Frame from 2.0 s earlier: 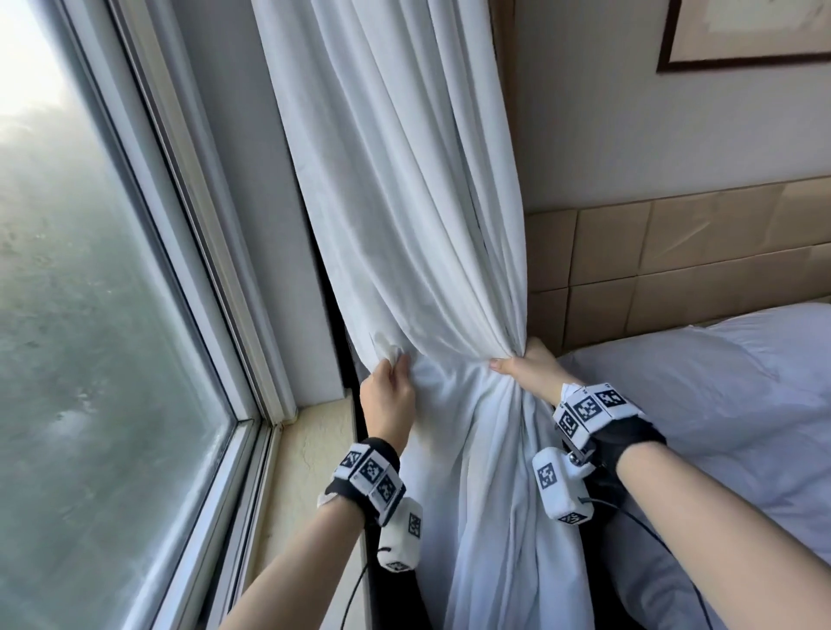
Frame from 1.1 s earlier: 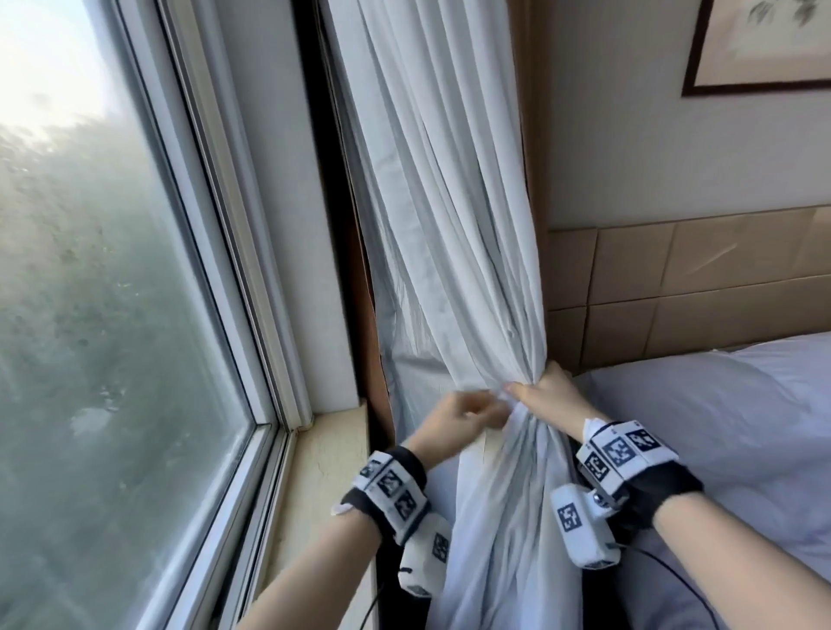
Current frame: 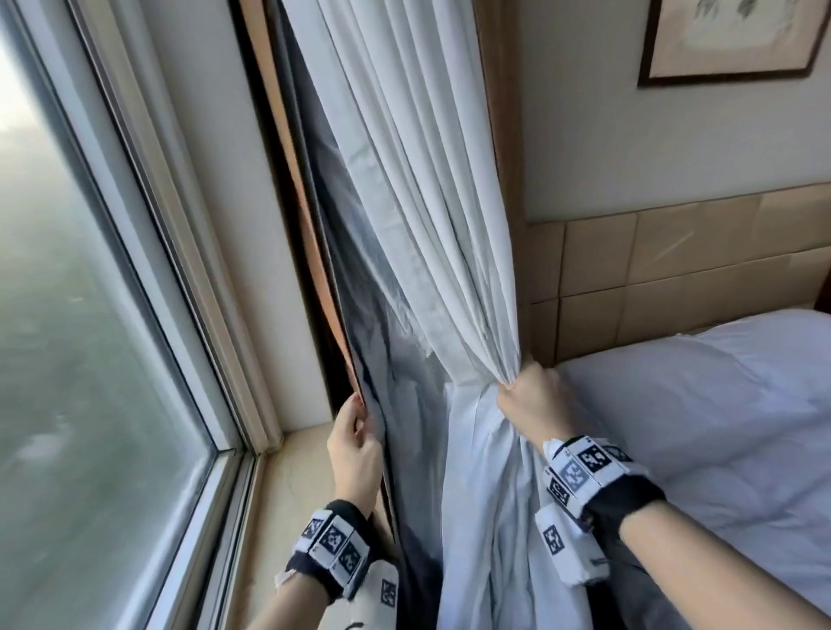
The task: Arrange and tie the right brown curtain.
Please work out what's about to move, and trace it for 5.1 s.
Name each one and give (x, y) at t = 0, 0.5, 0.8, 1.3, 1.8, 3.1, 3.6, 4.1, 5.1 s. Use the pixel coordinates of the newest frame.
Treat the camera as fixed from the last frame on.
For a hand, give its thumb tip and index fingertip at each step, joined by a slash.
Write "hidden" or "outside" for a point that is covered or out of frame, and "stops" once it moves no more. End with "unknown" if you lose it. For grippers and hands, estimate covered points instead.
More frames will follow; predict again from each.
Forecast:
white sheer curtain: (448, 273) (406, 243) (420, 252) (433, 300) (417, 291) (440, 296) (406, 291) (410, 294) (426, 289)
brown curtain: (325, 292) (379, 324) (408, 350) (503, 357) (487, 357) (509, 373) (503, 410) (488, 386) (495, 388)
left hand: (369, 425)/(378, 401) (451, 421)/(461, 425) (494, 386)/(456, 370) (483, 369)/(467, 381) (461, 365)/(447, 378) (474, 354)/(457, 362) (444, 355)/(422, 357) (450, 360)/(435, 368) (464, 356)/(463, 365)
right hand: (504, 383)/(511, 381) (459, 398)/(473, 378) (448, 403)/(460, 385) (471, 442)/(481, 384) (451, 515)/(431, 471) outside outside outside outside

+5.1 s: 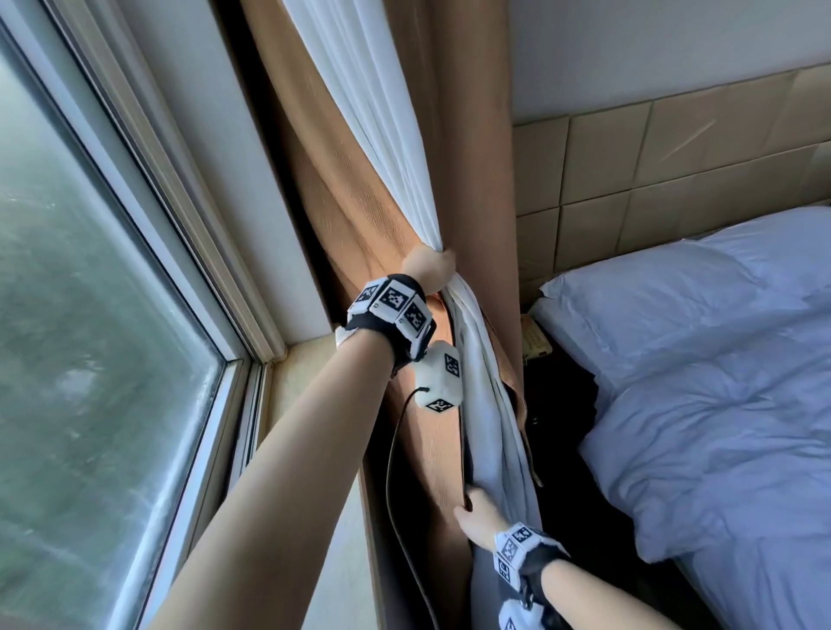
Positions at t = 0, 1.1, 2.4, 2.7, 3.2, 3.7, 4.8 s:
white sheer curtain: (409, 188) (397, 192) (374, 184) (376, 164) (331, 154) (317, 155) (315, 119)
brown curtain: (461, 260) (451, 266) (434, 257) (447, 243) (430, 222) (426, 227) (435, 190)
left hand: (448, 253)/(449, 264) (444, 250)/(433, 263) (416, 253)/(401, 267) (429, 264)/(419, 274) (403, 285)/(357, 233) (387, 295)/(385, 215) (415, 284)/(420, 267)
right hand: (458, 507)/(461, 501) (520, 529)/(540, 497) (489, 468)/(507, 482) (492, 410)/(483, 404) (458, 345)/(449, 325) (438, 392)/(443, 344) (432, 357)/(440, 359)

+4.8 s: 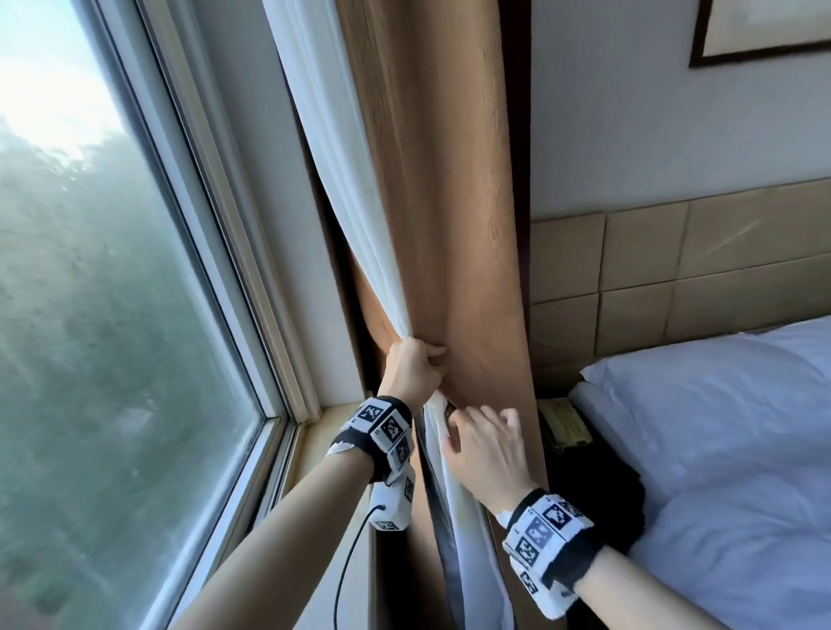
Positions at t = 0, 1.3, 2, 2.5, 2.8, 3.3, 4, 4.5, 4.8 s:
white sheer curtain: (366, 227) (358, 262) (340, 257) (346, 246) (349, 242) (355, 248) (336, 246) (317, 246) (310, 251)
brown curtain: (461, 286) (440, 312) (438, 322) (443, 311) (446, 307) (436, 313) (423, 321) (405, 311) (398, 328)
left hand: (438, 366)/(444, 351) (406, 361)/(427, 348) (388, 375)/(415, 351) (431, 352)/(419, 379) (409, 362)/(408, 373) (406, 364)/(429, 331) (395, 363)/(394, 373) (367, 366)/(395, 329) (367, 360)/(380, 345)
right hand: (448, 438)/(456, 441) (441, 404)/(458, 419) (464, 346)/(497, 309) (441, 387)/(433, 376) (441, 421)/(428, 396) (486, 347)/(490, 330) (430, 403)/(417, 400) (445, 348)/(470, 312) (437, 366)/(444, 366)

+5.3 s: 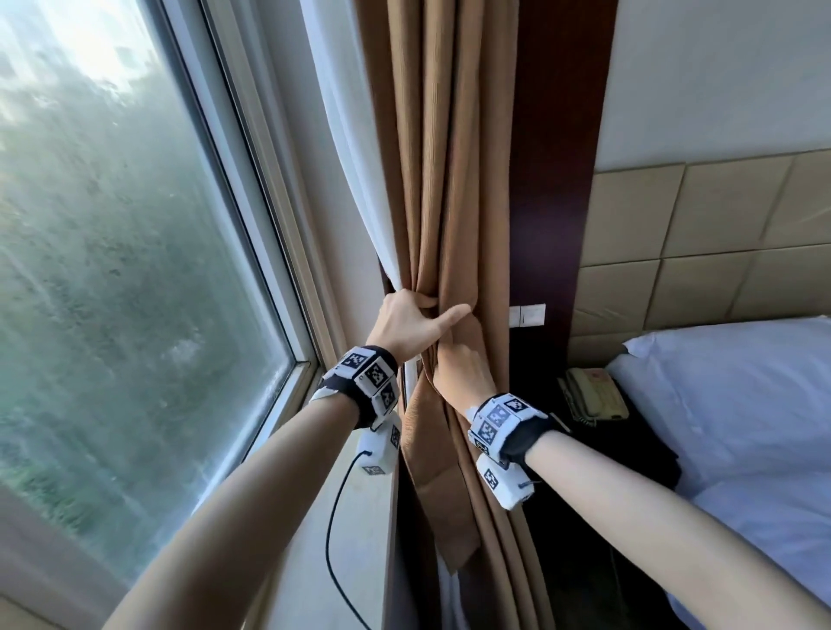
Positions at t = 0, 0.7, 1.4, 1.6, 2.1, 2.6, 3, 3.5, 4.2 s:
white sheer curtain: (364, 182) (335, 186) (350, 193) (339, 189) (339, 187) (361, 188) (351, 188) (348, 186) (367, 198)
brown curtain: (452, 273) (428, 274) (439, 287) (433, 282) (432, 283) (458, 284) (454, 288) (453, 284) (457, 297)
left hand: (462, 305)/(441, 330) (391, 322)/(403, 253) (438, 307)/(422, 321) (396, 320)/(406, 302) (394, 314)/(412, 281) (448, 307)/(433, 324) (409, 317)/(423, 252) (409, 312)/(423, 290) (433, 319)/(432, 322)
right hand: (440, 357)/(443, 327) (478, 299)/(491, 284) (428, 382)/(417, 339) (452, 355)/(429, 340) (487, 294)/(488, 299) (438, 365)/(430, 336) (497, 320)/(517, 289) (500, 302)/(509, 287) (464, 371)/(456, 356)

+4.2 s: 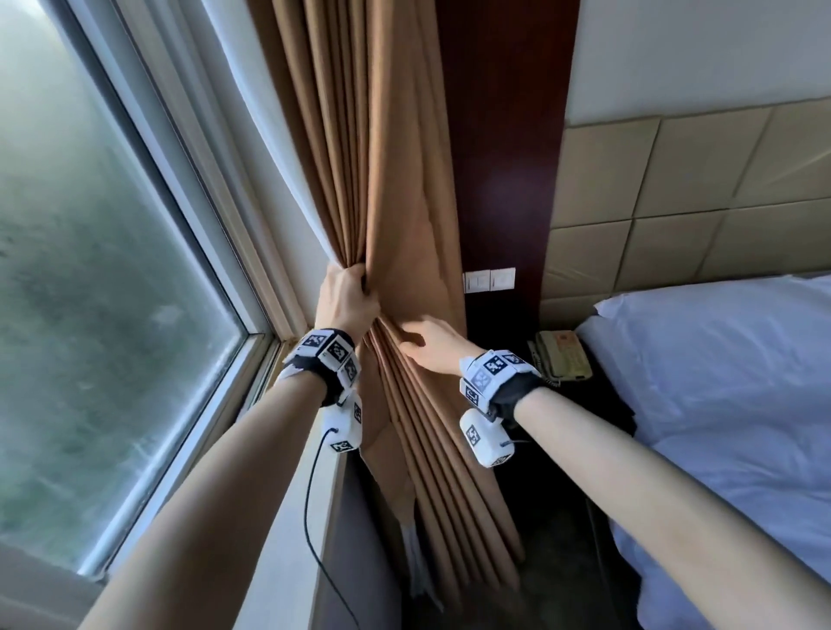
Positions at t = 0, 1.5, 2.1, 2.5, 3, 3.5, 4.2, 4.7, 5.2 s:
white sheer curtain: (288, 162) (249, 177) (264, 160) (223, 167) (227, 163) (273, 147) (301, 133) (283, 134) (280, 127)
brown curtain: (396, 266) (390, 251) (391, 250) (366, 246) (357, 241) (375, 234) (397, 251) (382, 256) (380, 252)
brown fabric tieback: (384, 442) (384, 442) (384, 442) (384, 442) (384, 442) (384, 442) (405, 442) (436, 415) (461, 405)
left hand: (369, 291)/(369, 293) (347, 273)/(344, 275) (374, 273)/(360, 275) (332, 278)/(328, 280) (336, 275)/(334, 274) (388, 279)/(378, 271) (400, 282)/(379, 284) (379, 286)/(362, 290) (383, 287)/(364, 290)
right hand: (406, 342)/(400, 326) (468, 273)/(468, 261) (390, 324)/(395, 326) (423, 246)/(439, 229) (423, 234)/(426, 237) (408, 300)/(409, 281) (379, 386)/(389, 380) (411, 375)/(402, 361) (428, 391)/(406, 370)

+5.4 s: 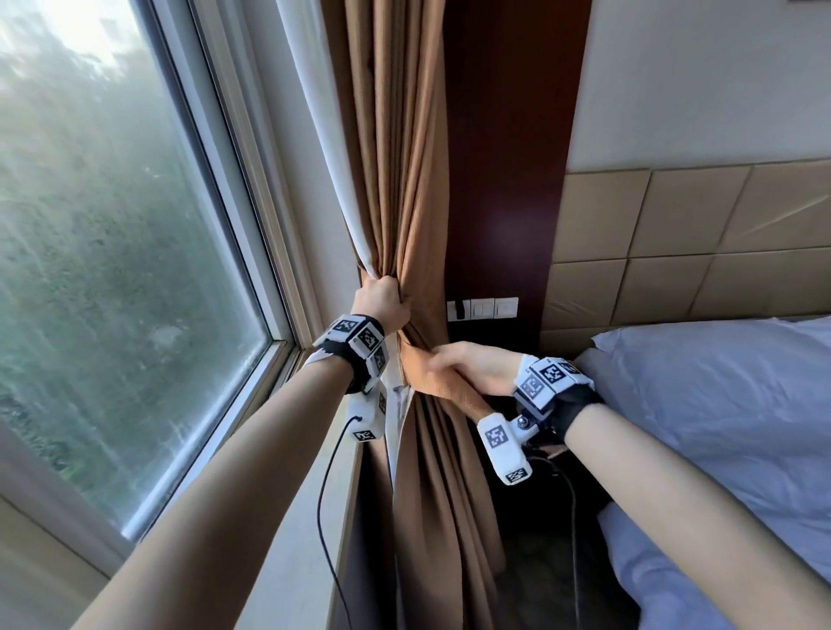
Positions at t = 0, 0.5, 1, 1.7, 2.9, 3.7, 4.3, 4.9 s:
white sheer curtain: (332, 156) (334, 143) (340, 155) (345, 143) (326, 167) (316, 168) (318, 173) (350, 162)
brown curtain: (409, 260) (404, 255) (406, 260) (414, 249) (409, 242) (398, 245) (414, 250) (424, 250)
brown fabric tieback: (457, 392) (446, 385) (447, 370) (473, 362) (418, 328) (432, 388) stops
left hand: (406, 296)/(390, 298) (402, 295)/(388, 298) (408, 297)/(392, 295) (417, 294)/(402, 294) (403, 299)/(393, 295) (397, 301)/(390, 293) (393, 295)/(390, 290) (441, 280)/(423, 292)
right hand: (421, 366)/(411, 370) (412, 365)/(421, 381) (414, 332)/(404, 329) (439, 325)/(436, 299) (457, 284)/(452, 291) (425, 243)/(439, 227) (471, 259)/(476, 251) (438, 297)/(434, 281)

